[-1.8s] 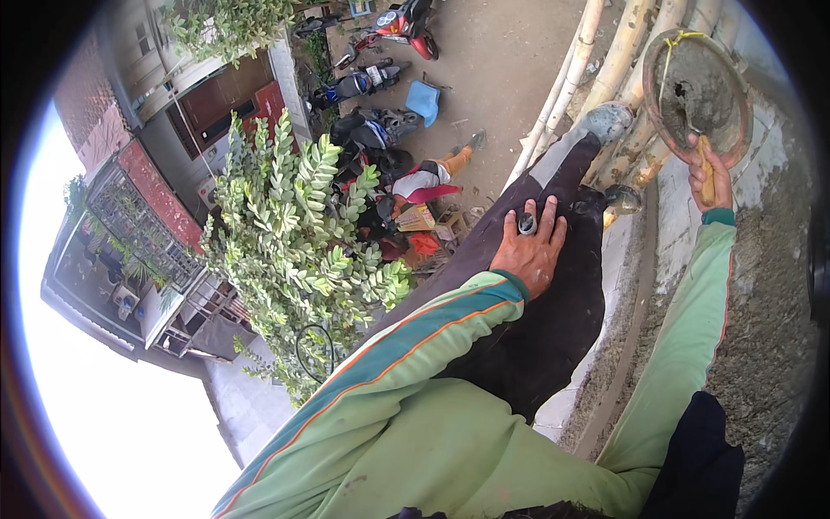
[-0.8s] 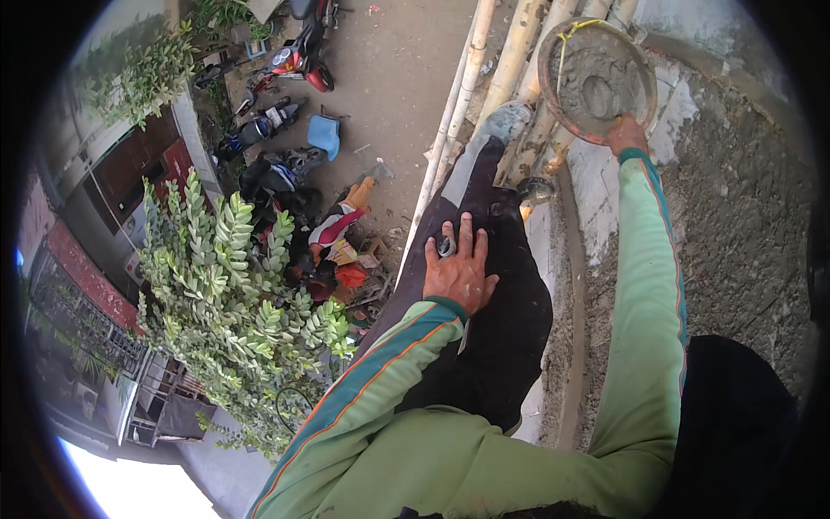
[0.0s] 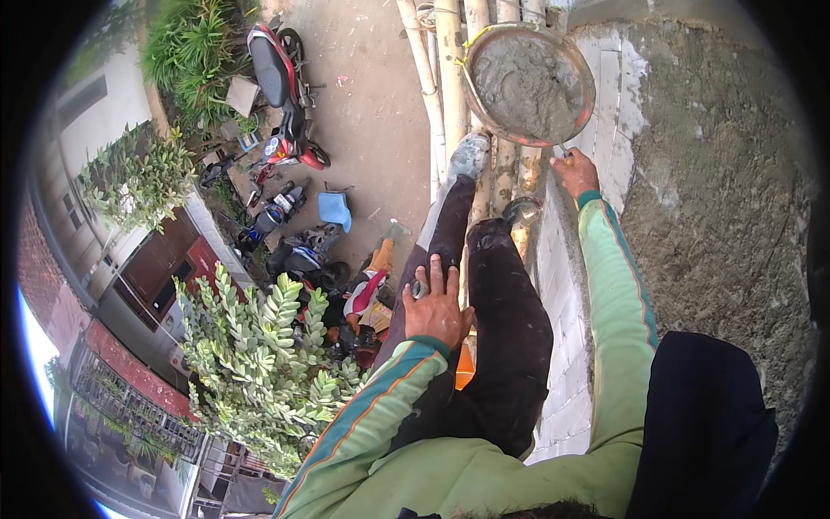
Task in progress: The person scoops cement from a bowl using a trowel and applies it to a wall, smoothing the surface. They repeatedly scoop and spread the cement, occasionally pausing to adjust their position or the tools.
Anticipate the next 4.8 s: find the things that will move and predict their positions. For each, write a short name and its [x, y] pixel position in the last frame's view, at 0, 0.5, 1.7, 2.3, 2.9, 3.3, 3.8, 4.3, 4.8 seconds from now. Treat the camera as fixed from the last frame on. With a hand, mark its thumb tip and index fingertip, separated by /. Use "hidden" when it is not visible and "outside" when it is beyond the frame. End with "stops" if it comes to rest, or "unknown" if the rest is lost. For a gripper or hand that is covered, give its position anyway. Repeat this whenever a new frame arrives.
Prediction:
pointed trowel with wooden handle: [550, 135] [566, 317] [588, 168] [543, 121] hidden hidden [589, 188] [539, 108] [689, 416]
left hand: [467, 309]/[451, 266] [461, 321]/[458, 280] [459, 344]/[442, 285] [454, 336]/[436, 277] [429, 272]/[405, 222] [419, 276]/[394, 224] [450, 346]/[441, 284] [447, 347]/[438, 285] [462, 311]/[445, 255]
right hand: [550, 158]/[559, 148] [568, 393]/[598, 343] [595, 203]/[610, 200] [547, 139]/[560, 135] unknown

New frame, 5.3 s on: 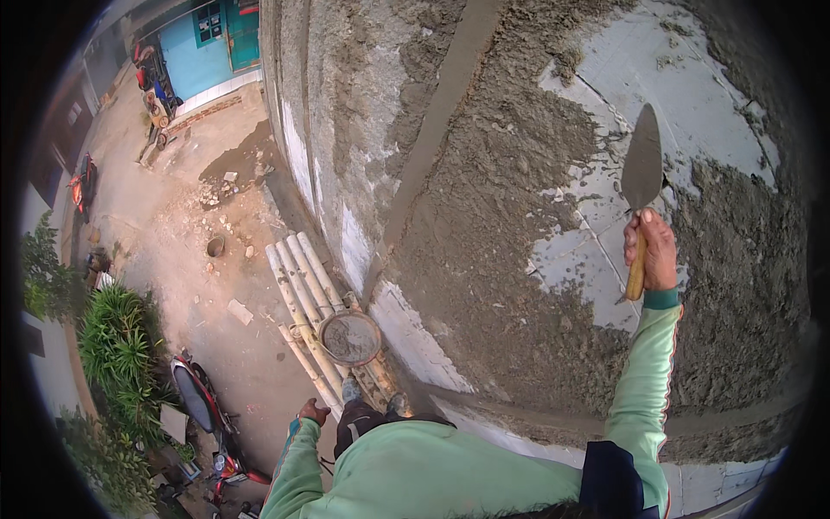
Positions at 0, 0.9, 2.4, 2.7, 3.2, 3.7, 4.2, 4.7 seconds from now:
pointed trowel with wooden handle: [641, 188] [368, 342] [652, 309] [487, 365] [380, 347] [366, 349] [444, 284] [593, 226]
left hand: [331, 409]/[315, 399] [380, 447]/[357, 423] [265, 390]/[250, 384] [322, 387]/[305, 374] [387, 453]/[363, 430] [388, 451]/[361, 429] [377, 412]/[363, 397] [357, 396]/[340, 381]
right hand: [642, 220]/[633, 236] [370, 351]/[376, 350] [651, 332]/[645, 345] [495, 385]/[501, 383] [390, 358]/[399, 357] [372, 356]/[377, 352] [466, 277]/[466, 286] [605, 243]/[605, 246]

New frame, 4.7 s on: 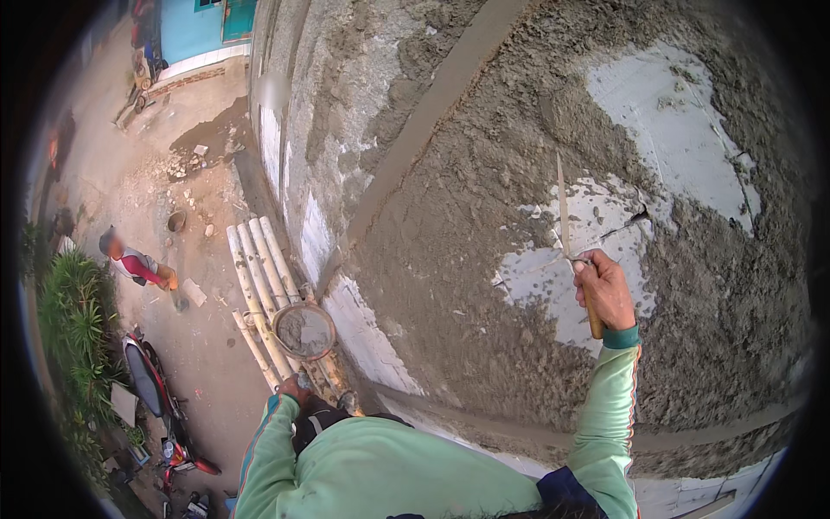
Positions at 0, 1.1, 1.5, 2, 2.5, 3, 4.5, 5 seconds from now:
pointed trowel with wooden handle: [569, 247] [662, 193] [549, 376] [682, 304] [577, 292] [353, 350] [587, 265] [438, 371]
left hand: [311, 392]/[294, 376] [255, 393]/[241, 382] [265, 372]/[253, 358] [246, 394]/[237, 384] [274, 365]/[262, 352] [334, 438]/[312, 414] [252, 390]/[234, 379] [310, 416]/[292, 399]
right hand: [580, 264]/[578, 267] [680, 229]/[687, 226] [608, 384]/[597, 371] [682, 342]/[675, 353] [589, 323]/[589, 326] [366, 364]/[374, 361] [601, 301]/[594, 314] [447, 393]/[452, 396]

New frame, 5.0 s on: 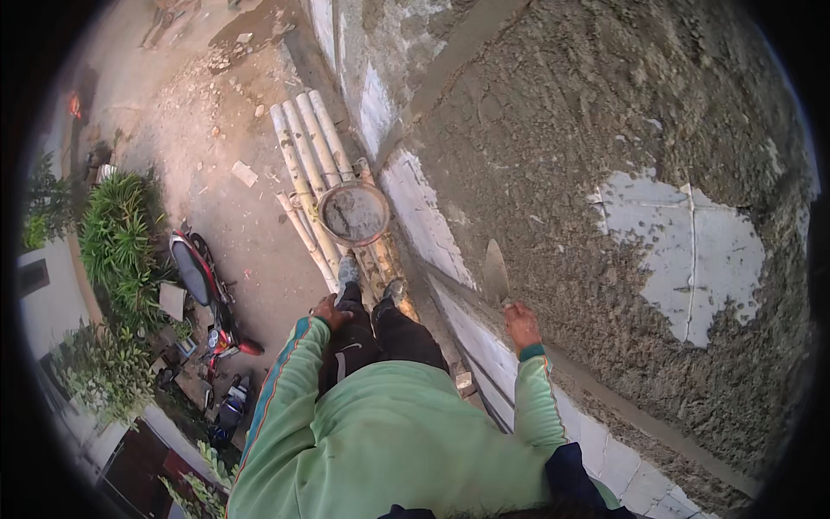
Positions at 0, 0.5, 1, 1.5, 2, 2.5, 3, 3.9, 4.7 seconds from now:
pointed trowel with wooden handle: [498, 279] [387, 205] [364, 228] [414, 291] [728, 331] [594, 256] [585, 257] [688, 287] [745, 316]
left hand: [350, 316]/[332, 296] [374, 346]/[353, 319] [371, 346]/[350, 317] [331, 297]/[303, 280] [276, 284]/[256, 278] [303, 262]/[291, 246] [250, 346]/[248, 326] [264, 305]/[260, 295] [251, 326]/[244, 317]
right hand: [505, 307]/[509, 311] [383, 223]/[390, 221] [372, 236]/[377, 231] [457, 309]/[463, 298] [715, 362]/[705, 365] [577, 299]/[582, 295] [570, 293]/[580, 294] [687, 322]/[683, 326] [724, 330]/[710, 316]

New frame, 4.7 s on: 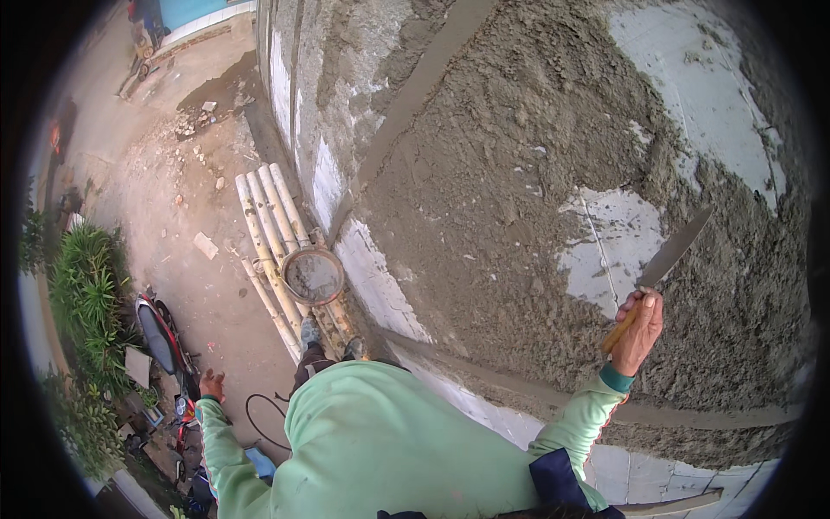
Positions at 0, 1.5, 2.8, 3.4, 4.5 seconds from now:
pointed trowel with wooden handle: [659, 270] [663, 247] [340, 263] [315, 269] [330, 269]
left hand: [221, 375]/[214, 368] [239, 347]/[240, 339] [337, 384]/[311, 366] [333, 383]/[312, 364] unknown
right hand: [640, 287]/[626, 283] [682, 287]/[681, 293] [352, 274]/[358, 270] [303, 275]/[306, 273] [334, 278]/[340, 281]

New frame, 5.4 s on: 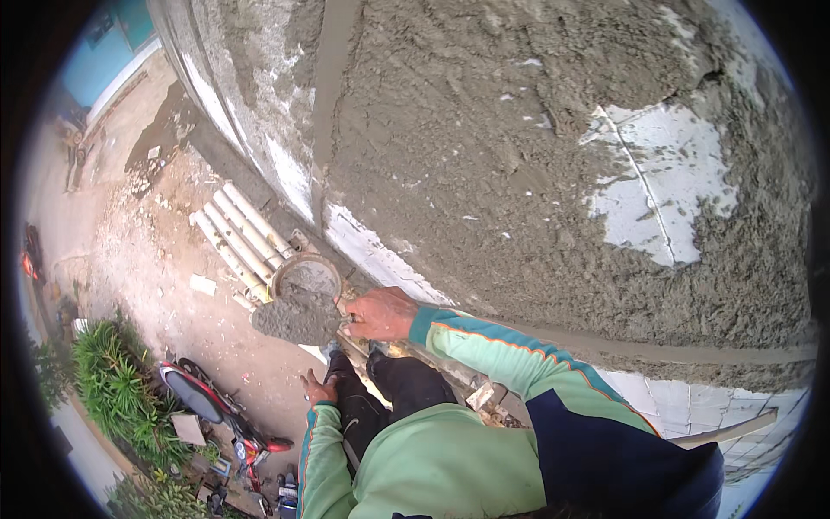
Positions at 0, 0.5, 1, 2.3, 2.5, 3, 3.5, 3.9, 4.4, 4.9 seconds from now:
pointed trowel with wooden handle: [315, 319] [780, 224] [406, 318] [326, 319] [411, 380] [692, 254] [335, 289] [314, 297] [326, 300] [690, 283]
left hand: [335, 378]/[308, 370] [267, 386]/[251, 380] [358, 399]/[333, 381] [342, 381]/[313, 368] [318, 377]/[299, 359] [328, 380]/[306, 369] [374, 409]/[342, 388] [374, 405]/[343, 390] [352, 390]/[321, 372] [297, 360]/[277, 340]
right hand: [352, 332]/[359, 319] [775, 253]/[762, 266] [422, 336]/[431, 328] [358, 328]/[366, 319] [466, 383]/[466, 364] [702, 284]/[694, 299] [351, 298]/[357, 290] [323, 299]/[329, 293] [354, 312]/[357, 303] [696, 306]/[689, 319]

